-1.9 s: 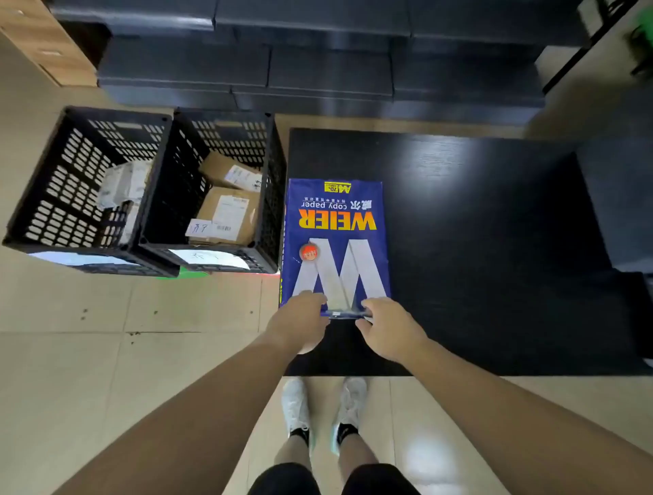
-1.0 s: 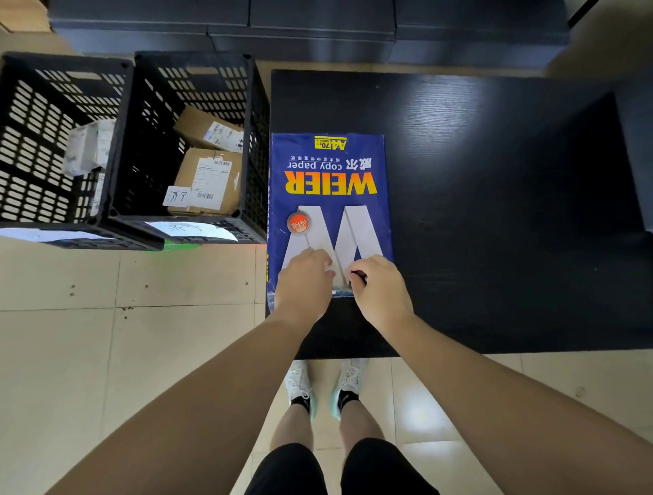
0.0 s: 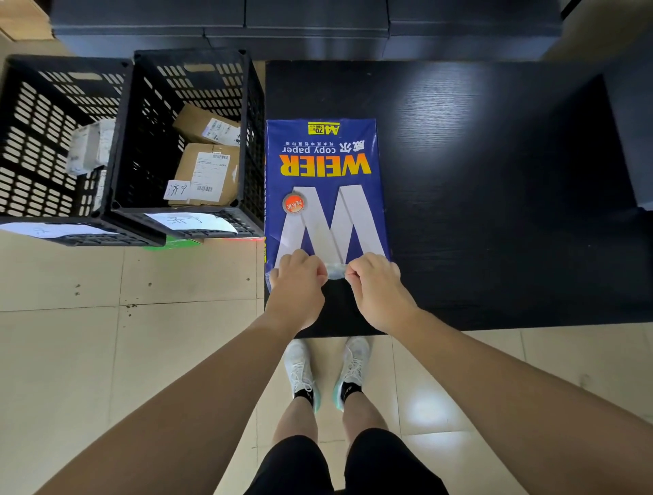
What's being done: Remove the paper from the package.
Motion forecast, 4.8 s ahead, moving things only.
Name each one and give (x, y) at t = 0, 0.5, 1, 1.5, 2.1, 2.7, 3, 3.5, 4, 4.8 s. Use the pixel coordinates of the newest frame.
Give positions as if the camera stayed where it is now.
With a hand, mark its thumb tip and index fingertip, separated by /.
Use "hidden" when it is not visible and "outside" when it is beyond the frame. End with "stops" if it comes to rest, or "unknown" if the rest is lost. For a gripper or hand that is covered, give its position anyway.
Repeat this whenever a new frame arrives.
stack of white paper sheets: hidden hidden hidden hidden (360, 271) (361, 267) (359, 267) (355, 269) (344, 277) (334, 299)
left hand: (312, 276)/(321, 278) (312, 308)/(322, 310) (319, 291)/(319, 293) (327, 291)/(321, 286) (327, 259)/(328, 262) (328, 252)/(329, 257) (328, 251)/(331, 258) (328, 251)/(331, 258) (328, 261)/(328, 257) (293, 301)/(290, 316)
right hand: (351, 273)/(348, 275) (357, 304)/(353, 310) (348, 297)/(346, 299) (337, 294)/(352, 301) (376, 280)/(376, 281) (392, 269)/(382, 272) (386, 268)/(382, 269) (388, 273)/(382, 277) (382, 278)/(385, 278) (377, 289)/(378, 296)

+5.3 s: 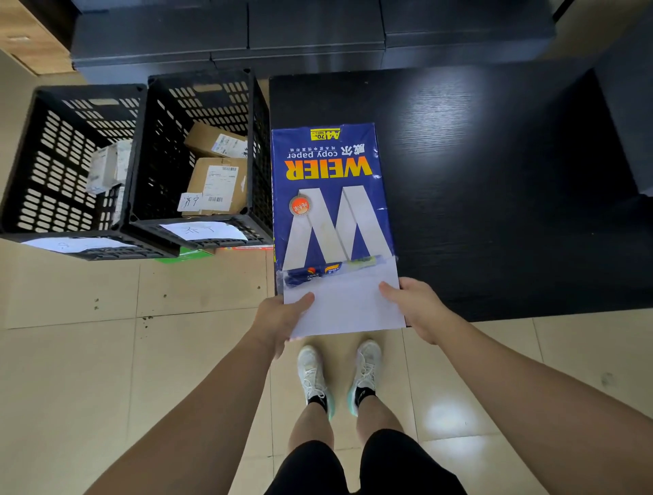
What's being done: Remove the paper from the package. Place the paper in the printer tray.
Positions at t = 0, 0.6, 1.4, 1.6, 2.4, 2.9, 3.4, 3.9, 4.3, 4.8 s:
stack of white paper sheets: (342, 301) (348, 322) (367, 416) (481, 478) outside outside outside outside outside outside
left hand: (312, 296)/(310, 299) (319, 338)/(319, 329) (324, 455)/(324, 424) (407, 485)/(418, 464) outside outside outside outside outside outside
right hand: (380, 284)/(378, 288) (394, 325)/(389, 327) (416, 472)/(410, 471) outside outside outside outside outside outside outside

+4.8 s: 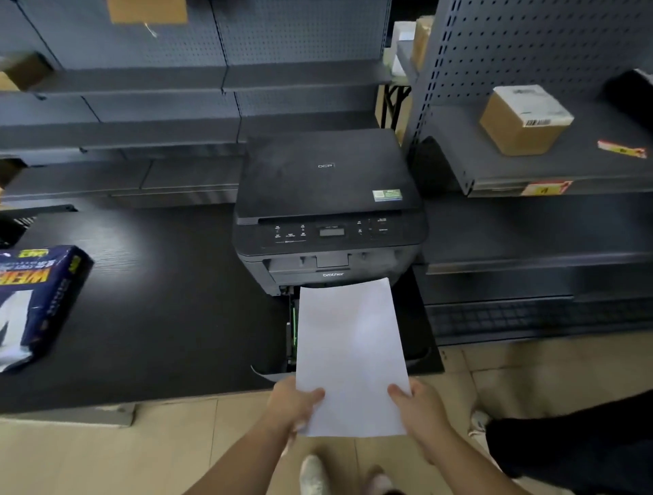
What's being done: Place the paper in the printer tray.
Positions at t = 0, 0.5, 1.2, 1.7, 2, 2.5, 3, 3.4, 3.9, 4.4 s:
stack of white paper sheets: (349, 357) (347, 344) (344, 332) (339, 318) stops
left hand: (321, 394)/(318, 387) (323, 377)/(321, 371) (321, 356)/(316, 356) (317, 329)/(308, 327) (316, 324)/(309, 320) (316, 321)/(303, 318) (312, 327)/(301, 308) (305, 337)/(297, 303) (311, 333)/(303, 314) (320, 334)/(320, 333)
right hand: (392, 389)/(388, 387) (388, 367)/(384, 368) (378, 345)/(384, 350) (371, 320)/(376, 325) (368, 318)/(370, 322) (369, 332)/(372, 326) (367, 330)/(375, 324) (373, 333)/(379, 318) (377, 326)/(378, 314) (367, 337)/(363, 337)

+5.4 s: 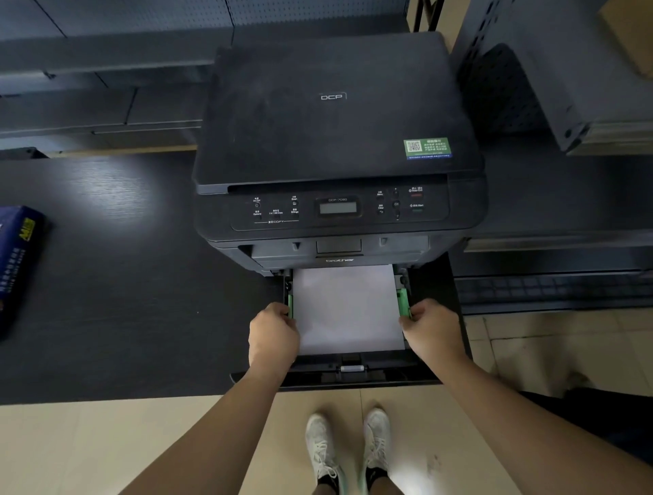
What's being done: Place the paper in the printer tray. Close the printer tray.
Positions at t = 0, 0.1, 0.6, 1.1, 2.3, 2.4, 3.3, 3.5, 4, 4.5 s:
black printer paper tray with green guides: (348, 332) (348, 332) (348, 332) (348, 332) (348, 332) (348, 332) (348, 332) (348, 332) (348, 322) (345, 286)
left hand: (283, 321)/(286, 310) (281, 323)/(286, 311) (290, 320)/(289, 311) (288, 323)/(292, 316) (286, 326)/(288, 313) (285, 327)/(287, 313) (271, 382)/(242, 353) (274, 402)/(236, 358) (267, 378)/(241, 354) (271, 303)/(247, 290)
right hand: (403, 317)/(412, 314) (405, 318)/(410, 316) (402, 316)/(407, 316) (406, 317)/(408, 319) (397, 316)/(405, 315) (398, 317)/(406, 314) (442, 387)/(450, 346) (434, 395)/(450, 352) (435, 373)/(448, 343) (423, 298)/(439, 280)

